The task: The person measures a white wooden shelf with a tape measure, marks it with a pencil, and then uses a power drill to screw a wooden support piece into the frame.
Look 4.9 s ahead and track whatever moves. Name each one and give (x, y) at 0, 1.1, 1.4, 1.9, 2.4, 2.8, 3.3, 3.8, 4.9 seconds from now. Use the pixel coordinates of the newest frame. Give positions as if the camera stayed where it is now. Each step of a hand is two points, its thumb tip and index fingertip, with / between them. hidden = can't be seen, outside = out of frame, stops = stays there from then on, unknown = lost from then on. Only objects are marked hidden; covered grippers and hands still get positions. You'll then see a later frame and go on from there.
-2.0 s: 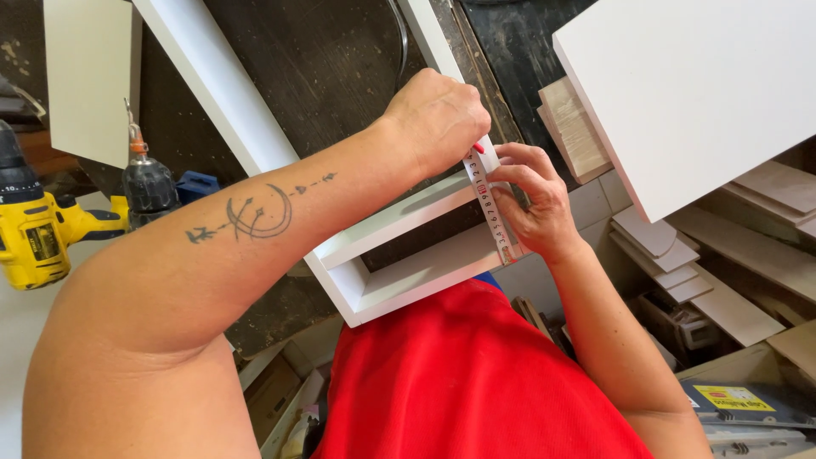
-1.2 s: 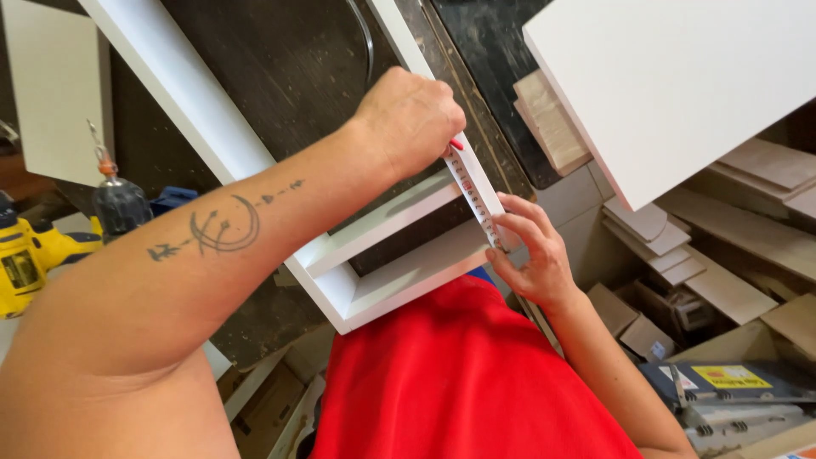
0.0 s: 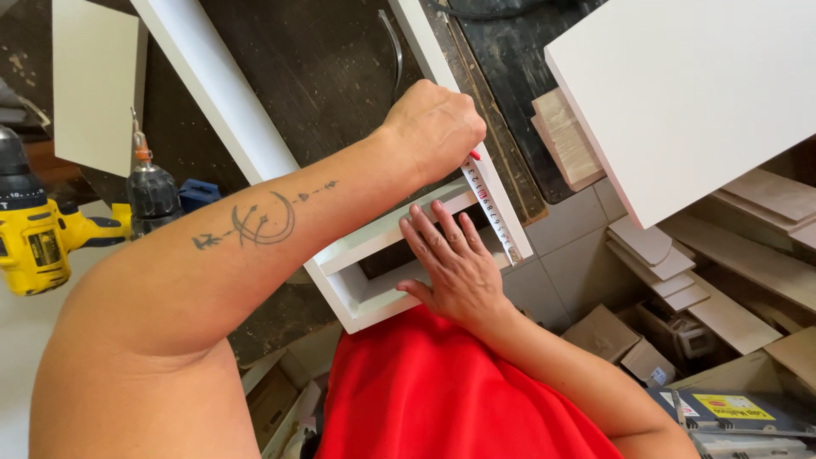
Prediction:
yellow and black tape measure: (486, 204) (399, 305) (346, 453) (387, 402) (418, 380) (415, 376) (422, 369) (423, 369) (365, 421)
red pencil: (474, 156) (463, 258) (350, 385) (359, 366) (380, 355) (377, 351) (384, 345) (385, 341) (359, 368)
left hand: (453, 138)/(445, 154) (452, 264)/(429, 265) (366, 387)/(368, 387) (370, 359)/(381, 369) (391, 348)/(405, 351) (387, 344)/(399, 351) (392, 338)/(404, 343) (393, 338)/(404, 339) (378, 365)/(376, 370)
right hand: (394, 286)/(402, 222) (565, 287)/(578, 265) (422, 311)/(414, 283) (389, 248)/(379, 225) (418, 237)/(414, 197) (408, 246)/(411, 202) (404, 257)/(402, 206) (394, 250)/(384, 219) (402, 358)/(401, 358)

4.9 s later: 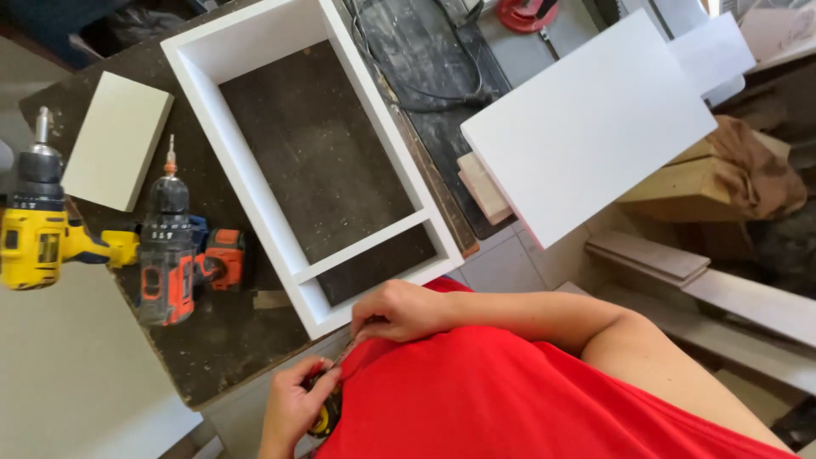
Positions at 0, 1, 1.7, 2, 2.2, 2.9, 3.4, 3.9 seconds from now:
yellow and black tape measure: (323, 411) (332, 436) (346, 416) (341, 410) (339, 410) outside (249, 398) (253, 251)
red pencil: (319, 374) (347, 385) (343, 368) (339, 362) (338, 362) (314, 403) (290, 423) (273, 438)
left hand: (336, 370)/(334, 377) (359, 379)/(371, 384) (353, 361)/(366, 363) (350, 356)/(363, 359) (350, 356)/(362, 360) (329, 394)/(332, 396) (258, 364)/(246, 355) (273, 433)/(287, 424)
right hand: (359, 335)/(358, 337) (369, 307)/(357, 305) (371, 308)/(358, 305) (370, 308)/(357, 306) (371, 308)/(359, 304) (299, 342)/(318, 355) (226, 378)/(221, 379) (263, 241)/(223, 250)

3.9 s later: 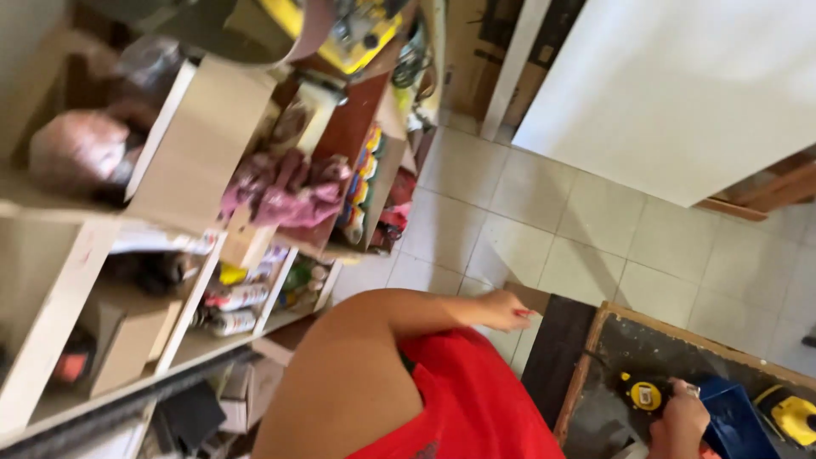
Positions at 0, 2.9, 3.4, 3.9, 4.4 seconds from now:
yellow and black tape measure: (646, 395) outside hidden hidden hidden
left hand: (531, 323)/(520, 327) outside/(810, 145) outside outside outside
right hand: (653, 423)/(673, 380) outside outside outside outside

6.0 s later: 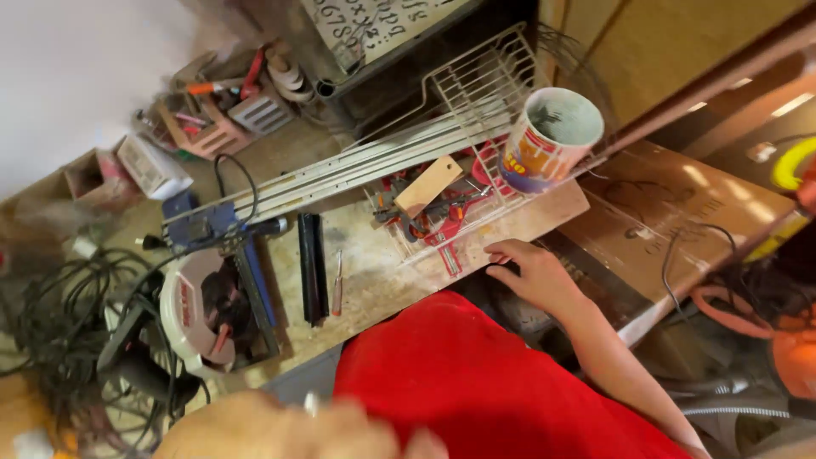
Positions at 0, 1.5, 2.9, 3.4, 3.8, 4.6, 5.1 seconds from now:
short pine block: (427, 186) (355, 308) (446, 271) (432, 277) (411, 275) (342, 315) (282, 281)
narrow pine strip with a hole: hidden hidden hidden (546, 35) (546, 35) (582, 4) (700, 31)
left hand: (447, 367)/(432, 331) (328, 307)/(341, 322) (441, 278)/(422, 262) (428, 285)/(412, 272) (411, 286)/(398, 257) (365, 316)/(350, 286) (352, 297)/(321, 265)
right hand: (486, 273)/(485, 254) (420, 332)/(422, 289) (591, 181)/(600, 181) (612, 202)/(599, 192) (619, 74)/(615, 58) outside outside/(790, 150)

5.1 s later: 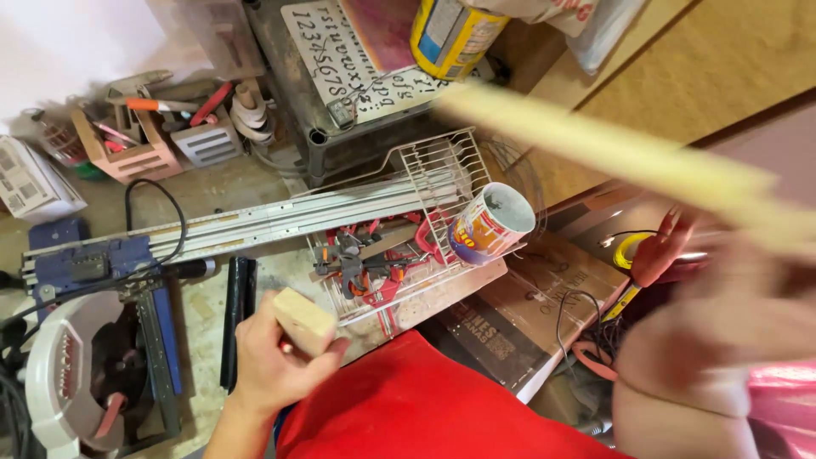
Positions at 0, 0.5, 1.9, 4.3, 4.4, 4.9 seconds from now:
short pine block: (303, 323) (307, 385) (270, 418) (297, 333) (300, 337) hidden
narrow pine strip with a hole: (625, 156) (356, 342) (308, 361) (288, 273) (291, 277) hidden
long flat tan board: (587, 70) (587, 70) (571, 77) (531, 324) (509, 322) (364, 314)
left hand: (340, 347)/(307, 312) (313, 409)/(341, 364) (280, 428)/(311, 383) (302, 321)/(279, 318) (313, 316)/(285, 317) outside/(291, 417)
right hand: (745, 220)/(697, 237) (477, 183)/(482, 166) (616, 34)/(636, 40) (685, 220)/(679, 226) (669, 268)/(615, 227) (410, 213)/(380, 189)

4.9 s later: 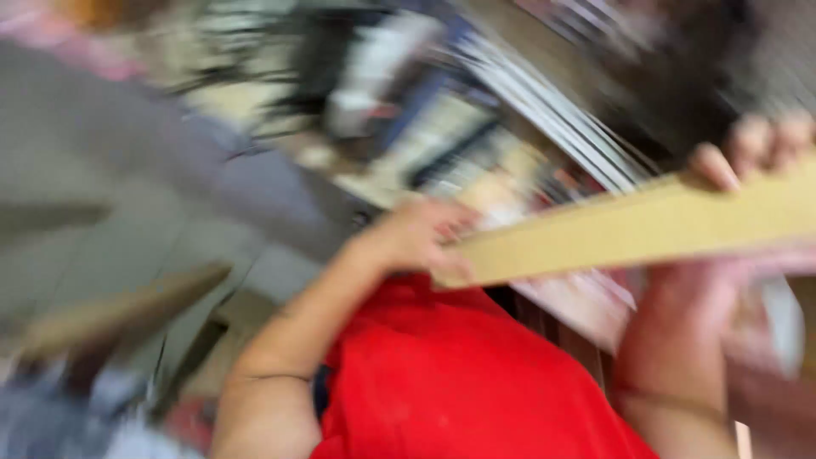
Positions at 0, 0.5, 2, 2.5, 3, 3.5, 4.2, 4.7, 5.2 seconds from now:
red pencil: hidden hidden outside outside (6, 292) (57, 237) outside outside hidden
long flat tan board: (625, 229) (229, 151) outside outside outside stops
left hand: (472, 268)/(490, 225) (220, 275)/(204, 281) outside outside unknown
right hand: outside/(808, 167) (163, 81)/(147, 51) outside outside outside outside outside outside outside

